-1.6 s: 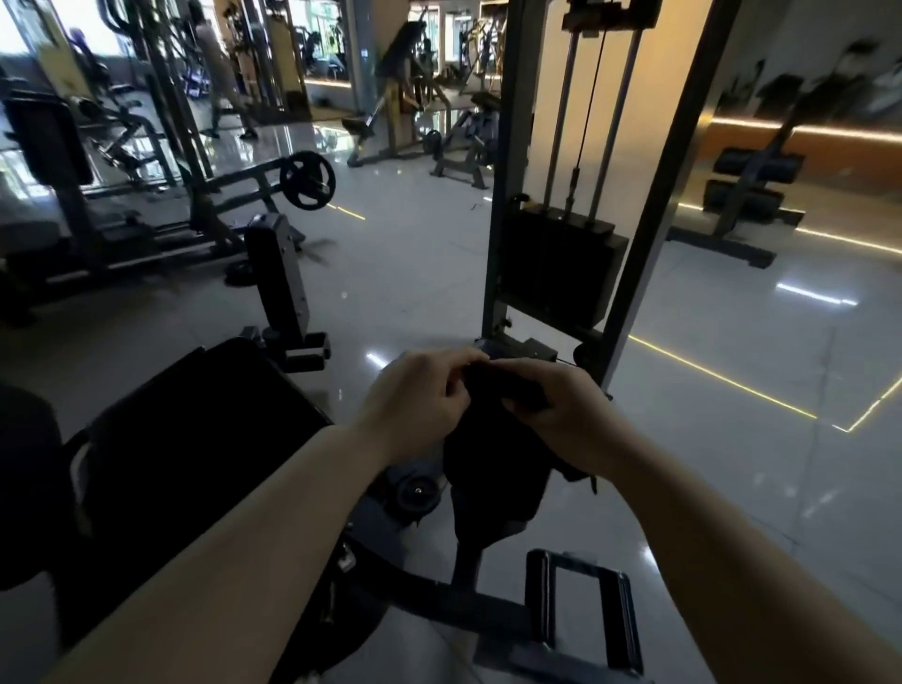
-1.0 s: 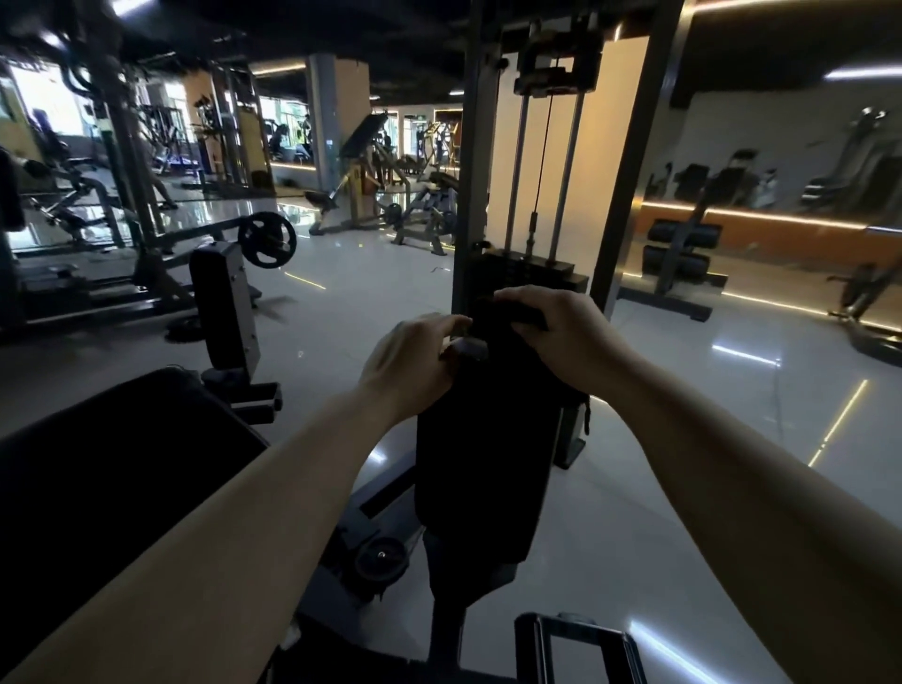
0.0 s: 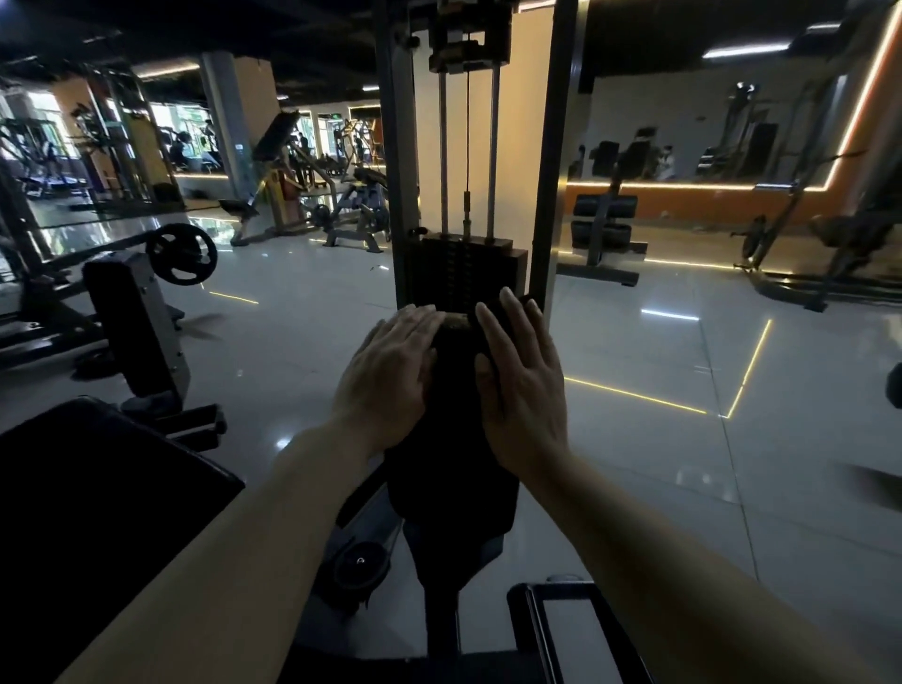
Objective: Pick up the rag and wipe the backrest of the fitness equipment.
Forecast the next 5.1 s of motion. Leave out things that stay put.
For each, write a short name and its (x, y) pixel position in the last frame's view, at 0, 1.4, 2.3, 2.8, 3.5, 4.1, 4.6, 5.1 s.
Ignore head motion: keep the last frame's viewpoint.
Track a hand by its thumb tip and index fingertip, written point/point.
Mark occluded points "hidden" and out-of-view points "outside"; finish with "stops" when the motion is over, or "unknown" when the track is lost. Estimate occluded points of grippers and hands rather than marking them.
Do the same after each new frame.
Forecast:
black cleaning rag: (507, 346) (509, 337) (510, 337) (511, 424) (513, 339) (495, 462) (491, 415) (483, 438)
left hand: (437, 347)/(439, 310) (439, 360)/(422, 304) (438, 360)/(420, 306) (438, 361)/(421, 305) (438, 360)/(418, 306) (436, 362)/(417, 308) (431, 368)/(419, 312) (416, 389)/(409, 338)
right hand: (480, 347)/(484, 300) (471, 363)/(490, 316) (477, 359)/(493, 314) (472, 441)/(504, 405) (469, 368)/(489, 327) (460, 480)/(459, 447) (468, 430)/(456, 397) (459, 460)/(446, 425)

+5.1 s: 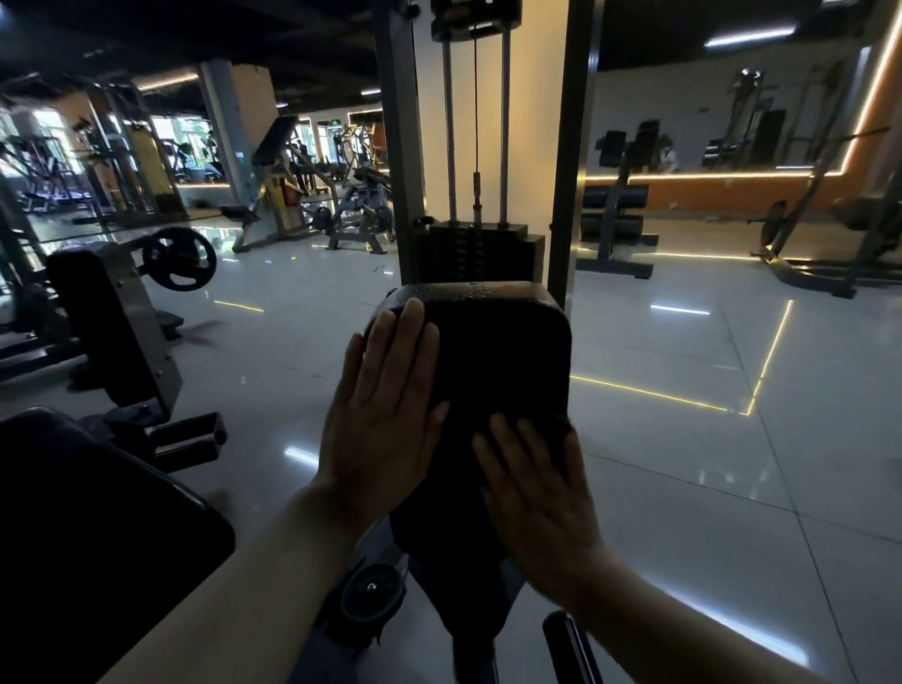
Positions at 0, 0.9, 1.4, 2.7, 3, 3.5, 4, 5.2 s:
black cleaning rag: (527, 448) (514, 489) (503, 340) (406, 310) (404, 346) (420, 433) (401, 423) (377, 438)
left hand: (438, 386)/(428, 318) (428, 396)/(423, 323) (415, 387)/(407, 317) (482, 338)/(438, 267) (479, 396)/(442, 332) (493, 461)/(449, 407) (475, 446)/(427, 399) (451, 460)/(383, 415)
right hand: (495, 477)/(479, 433) (487, 527)/(461, 473) (455, 396)/(449, 325) (512, 361)/(544, 286) (509, 359)/(536, 287) (506, 359)/(542, 288) (512, 357)/(535, 285) (515, 357)/(535, 286)

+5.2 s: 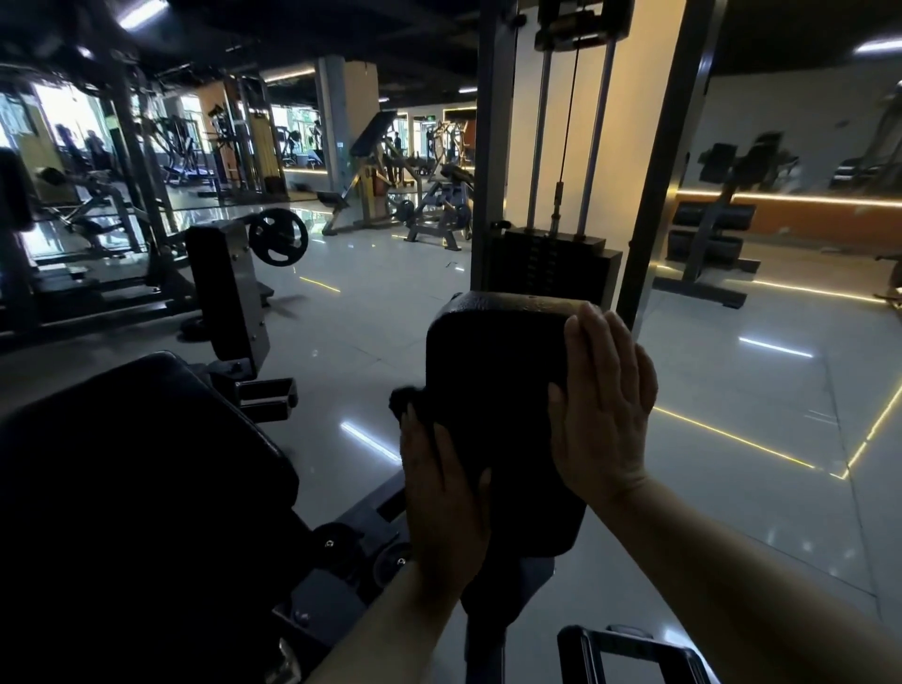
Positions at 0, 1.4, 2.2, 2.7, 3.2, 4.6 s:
black cleaning rag: (427, 423) (432, 311) (433, 337) (431, 476) (444, 360) (528, 505)
left hand: (489, 455)/(435, 403) (494, 345)/(440, 295) (506, 369)/(452, 319) (478, 492)/(432, 458) (499, 376)/(432, 340) (549, 485)/(495, 447)
right hand: (562, 371)/(589, 309) (556, 370)/(585, 311) (554, 367)/(580, 307) (558, 368)/(575, 310) (560, 367)/(575, 312) (522, 359)/(533, 296)

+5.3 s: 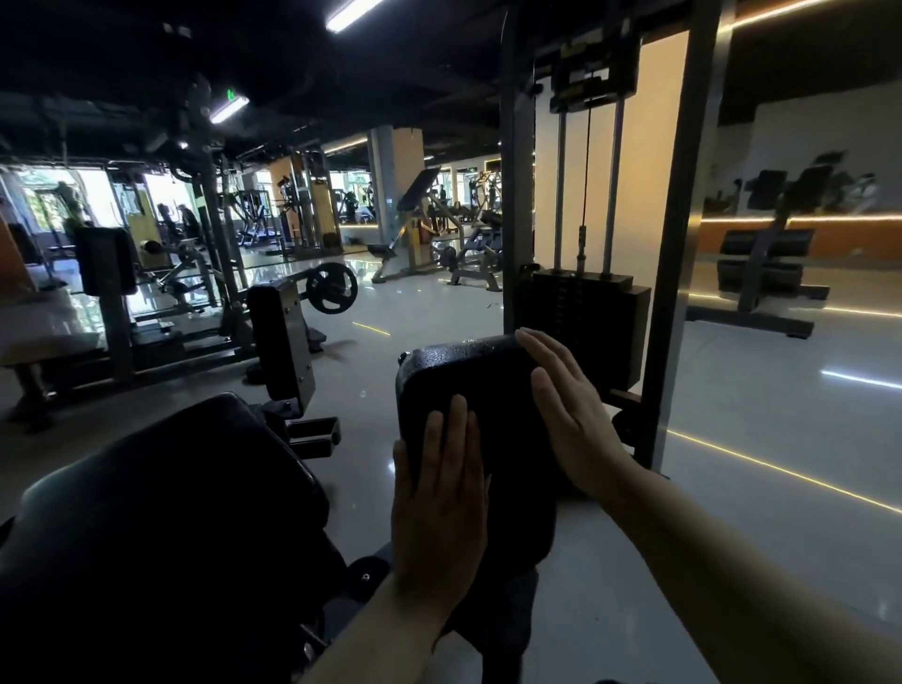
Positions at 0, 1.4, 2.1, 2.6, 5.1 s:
black cleaning rag: (444, 430) (558, 383) (581, 479) (562, 541) hidden
left hand: (484, 464)/(462, 411) (510, 371)/(493, 316) (511, 377)/(500, 336) (511, 378)/(498, 337) unknown
right hand: (536, 368)/(520, 324) (514, 378)/(555, 322) (569, 486)/(590, 449) (543, 534)/(586, 525) unknown

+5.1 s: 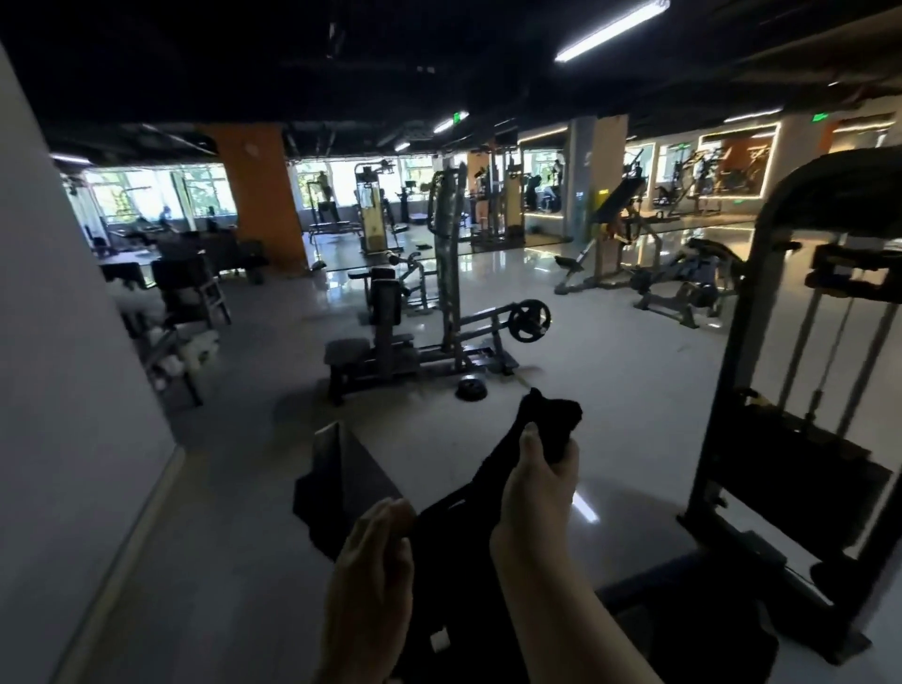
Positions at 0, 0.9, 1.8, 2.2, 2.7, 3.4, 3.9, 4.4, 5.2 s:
black cleaning rag: (533, 434) (184, 381) (317, 299) (373, 294) (464, 308) (512, 342) (513, 393) (518, 409) (512, 443)
left hand: (401, 530)/(403, 493) (122, 397)/(130, 370) (290, 289)/(298, 281) (361, 280)/(369, 272) (457, 291)/(467, 285) (520, 336)/(533, 334) (525, 391)/(537, 389) (514, 401)/(530, 396) (518, 404)/(531, 398)
right hand: (522, 415)/(536, 413) (187, 368)/(193, 363) (320, 291)/(324, 289) (374, 285)/(384, 287) (468, 299)/(480, 302) (512, 337)/(521, 341) (512, 387)/(522, 390) (515, 407)/(522, 407) (512, 444)/(514, 434)

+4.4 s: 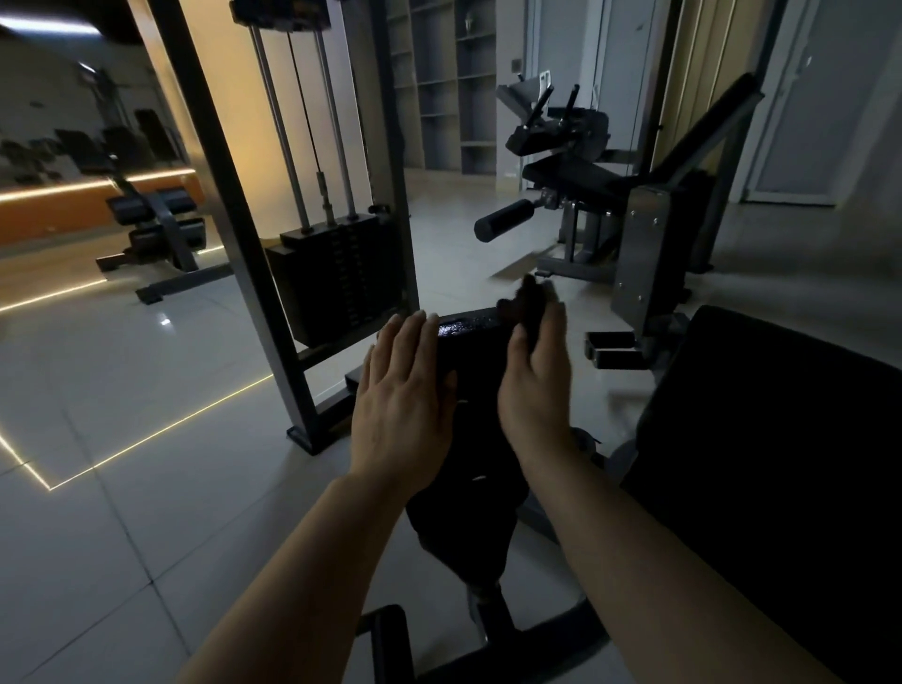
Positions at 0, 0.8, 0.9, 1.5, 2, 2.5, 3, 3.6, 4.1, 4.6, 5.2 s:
black cleaning rag: (524, 313) (516, 445) (519, 461) (524, 404) (508, 313) (520, 444) (505, 331) (506, 336) (510, 463) (502, 334) (524, 407)
left hand: (450, 364)/(428, 314) (452, 362)/(429, 316) (455, 370)/(425, 318) (453, 389)/(427, 332) (451, 389)/(426, 330) (447, 390)/(418, 331) (434, 440)/(402, 381) (427, 441)/(403, 384) (434, 431)/(402, 379) stops
right hand: (522, 319)/(544, 276) (483, 482)/(494, 435) (491, 493)/(496, 453) (492, 437)/(503, 394) (495, 337)/(505, 287) (488, 471)/(506, 431) (490, 366)/(498, 315) (486, 362)/(495, 310) (479, 483)/(491, 445) (483, 370)/(492, 318) (488, 432)/(501, 387)

